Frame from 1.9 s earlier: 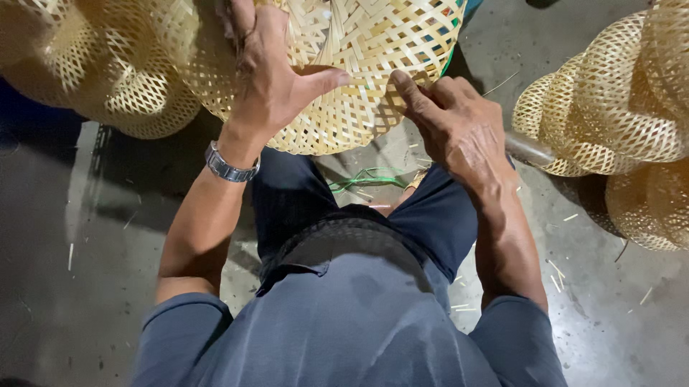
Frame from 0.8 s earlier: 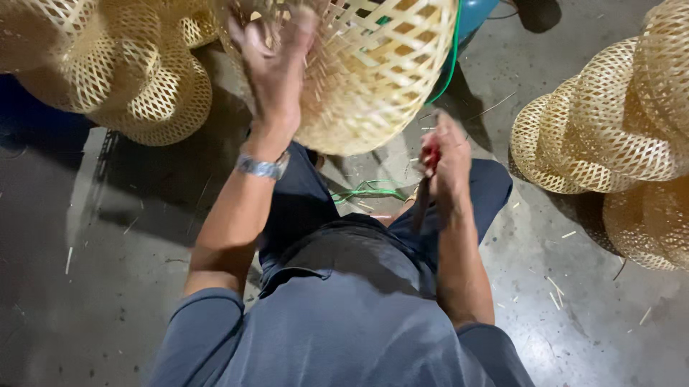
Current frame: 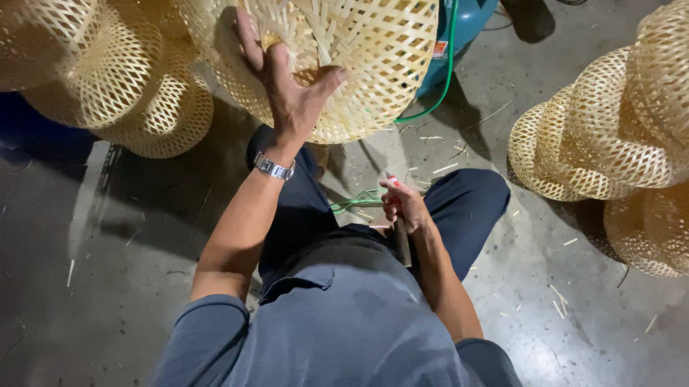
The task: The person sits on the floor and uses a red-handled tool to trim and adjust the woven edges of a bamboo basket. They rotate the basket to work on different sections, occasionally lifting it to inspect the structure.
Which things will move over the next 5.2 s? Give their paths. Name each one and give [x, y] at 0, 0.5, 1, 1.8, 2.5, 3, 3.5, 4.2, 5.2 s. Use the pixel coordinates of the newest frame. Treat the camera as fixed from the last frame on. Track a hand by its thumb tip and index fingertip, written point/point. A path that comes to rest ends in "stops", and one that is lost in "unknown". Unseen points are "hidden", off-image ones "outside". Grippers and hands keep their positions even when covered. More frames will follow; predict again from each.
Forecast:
round woven bamboo basket: [310, 43] [311, 50] [320, 54] [322, 72] [318, 63] [351, 63] [340, 55] [341, 56] [304, 37]
red-handled knife: [397, 206] [445, 176] [451, 107] [459, 122] [464, 153] [433, 164] [457, 143] [475, 122] [414, 183]
left hand: [345, 72]/[295, 43] [358, 101]/[303, 66] [359, 118]/[318, 68] [365, 131]/[323, 88] [354, 122]/[310, 77] [346, 77]/[276, 31] [343, 65]/[291, 23] [341, 81]/[293, 49] [350, 90]/[292, 55]
right hand: [389, 182]/[382, 184] [446, 134]/[440, 117] [439, 111]/[474, 60] [432, 124]/[426, 92] [490, 114]/[477, 97] [399, 154]/[426, 119] [420, 127]/[447, 97] [437, 98]/[460, 67] [401, 168]/[396, 169]

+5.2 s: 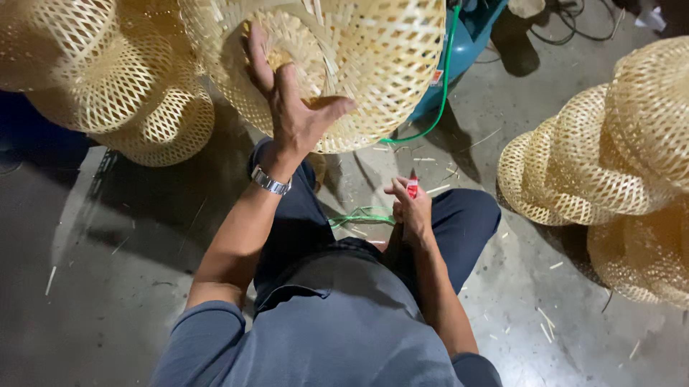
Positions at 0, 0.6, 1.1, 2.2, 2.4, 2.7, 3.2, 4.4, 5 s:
round woven bamboo basket: [312, 52] [297, 42] [301, 44] [243, 76] [170, 120] [180, 193] [231, 203] [217, 216] [217, 216]
red-handled knife: [409, 197] [402, 212] [425, 193] [419, 228] [417, 227] [420, 228] [422, 246] [405, 222] [492, 96]
left hand: [353, 104]/[299, 68] [351, 108]/[300, 68] [354, 120]/[310, 83] [297, 95]/[238, 55] [213, 124]/[152, 97] [203, 192]/[158, 179] [260, 204]/[228, 196] [289, 234]/[279, 243] [301, 229]/[260, 199]
right hand: [397, 182]/[392, 182] [414, 185]/[397, 188] [437, 132]/[425, 119] [419, 196]/[410, 199] [417, 194]/[408, 200] [416, 196]/[410, 200] [416, 211]/[410, 216] [399, 213]/[396, 216] [477, 100]/[490, 102]

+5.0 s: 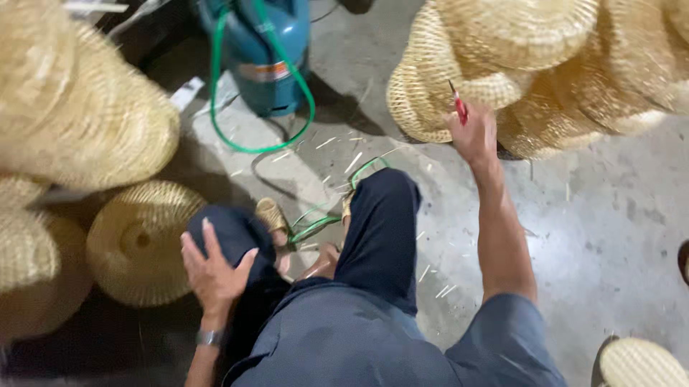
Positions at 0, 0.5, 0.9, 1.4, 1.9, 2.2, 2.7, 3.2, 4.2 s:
round woven bamboo basket: [517, 16] [517, 16] [638, 85] [581, 112] [351, 115] [292, 117] [247, 132] [257, 134] [281, 95]
red-handled knife: [462, 112] [585, 28] [615, 74] [534, 147] [364, 171] [417, 161] [373, 168] [369, 176] [412, 178]
left hand: [255, 251]/[207, 221] [260, 246]/[223, 214] [255, 234]/[224, 195] [353, 171]/[330, 119] [253, 144]/[246, 97] [164, 137]/[185, 103] [266, 131]/[250, 92] [285, 151]/[274, 85] [287, 186]/[232, 59]
right hand: [446, 114]/[460, 118] [560, 44]/[594, 29] [575, 100]/[633, 54] [486, 169]/[570, 107] [349, 172]/[384, 128] [402, 149]/[398, 158] [354, 156]/[357, 144] [348, 165]/[354, 149] [364, 166]/[397, 151]

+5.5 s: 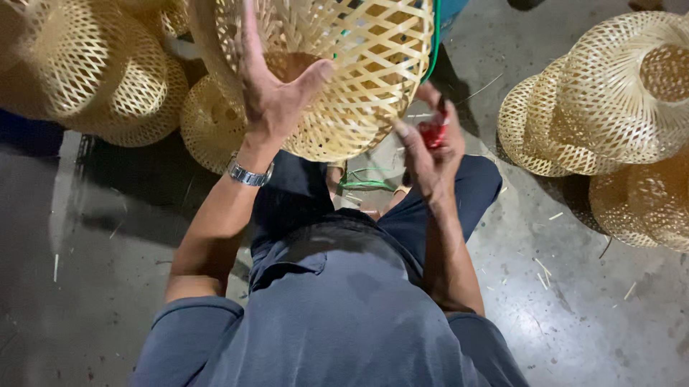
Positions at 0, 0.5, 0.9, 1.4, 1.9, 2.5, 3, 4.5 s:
round woven bamboo basket: [312, 56] [296, 59] [294, 55] [296, 58] [292, 58] [294, 59] [299, 59] [279, 52]
red-handled knife: [433, 134] [432, 136] [419, 138] [415, 122] [409, 125] [442, 129] [408, 114] [423, 121]
left hand: [329, 75]/[246, 1] [331, 61]/outside [330, 63]/outside [337, 59]/outside [341, 65]/outside [336, 58]/outside [347, 62]/outside [362, 61]/outside
right hand: [398, 124]/[426, 87] [429, 139]/[413, 138] [413, 143]/[421, 123] [397, 125]/[444, 73] [391, 127]/[398, 84] [430, 130]/[451, 89] [396, 122]/[427, 74] [409, 124]/[403, 84]

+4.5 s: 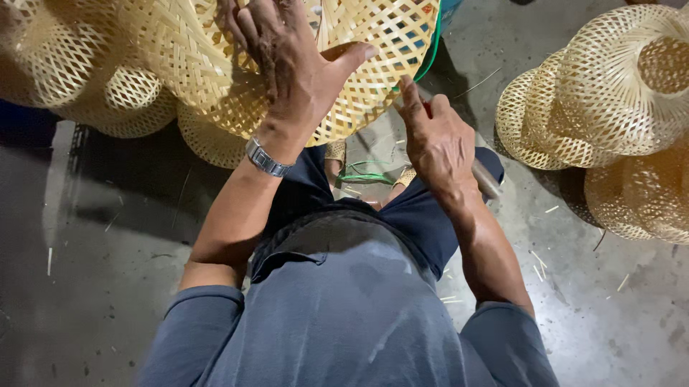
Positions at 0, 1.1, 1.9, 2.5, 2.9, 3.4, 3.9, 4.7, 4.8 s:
round woven bamboo basket: [282, 38] [311, 36] [285, 34] [271, 29] [276, 31] [263, 27] [286, 39] [290, 52] [290, 52]
red-handled knife: [428, 112] [450, 117] [402, 90] [382, 119] [410, 104] [413, 124] [404, 119] [391, 113] [389, 109]
left hand: [367, 49]/outside [324, 28]/outside [348, 33]/outside [345, 27]/outside [349, 41]/outside [358, 41]/outside [331, 29]/outside [344, 38]/outside [347, 36]/outside
right hand: [414, 115]/[409, 73] [432, 106]/[475, 67] [392, 101]/[427, 38] [360, 123]/[357, 82] [387, 96]/[400, 44] [384, 108]/[388, 68] [413, 120]/[423, 91] [379, 119]/[413, 70] [381, 118]/[406, 69]

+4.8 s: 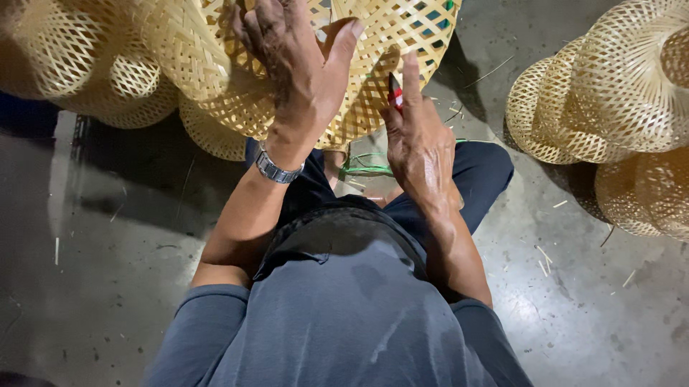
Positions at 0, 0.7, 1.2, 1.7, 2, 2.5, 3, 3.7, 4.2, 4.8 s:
round woven bamboo basket: [296, 41] [298, 37] [312, 42] [305, 43] [306, 46] [286, 32] [275, 24] [313, 29] [316, 34] [307, 29]
red-handled knife: [398, 101] [429, 118] [450, 130] [415, 96] [429, 115] [458, 131] [484, 145] [448, 116] [456, 128] [353, 170]
left hand: [355, 24]/outside [356, 28]/outside [355, 34]/outside [363, 51]/outside [360, 55]/outside [383, 43]/outside [365, 27]/outside [343, 38]/outside [353, 47]/outside [347, 41]/outside
right hand: [390, 110]/[418, 59] [371, 132]/[369, 103] [432, 120]/[484, 76] [404, 107]/[434, 53] [406, 116]/[402, 71] [401, 104]/[410, 69] [447, 98]/[456, 63] [428, 110]/[476, 50] [408, 112]/[411, 58] [350, 179]/[318, 162]

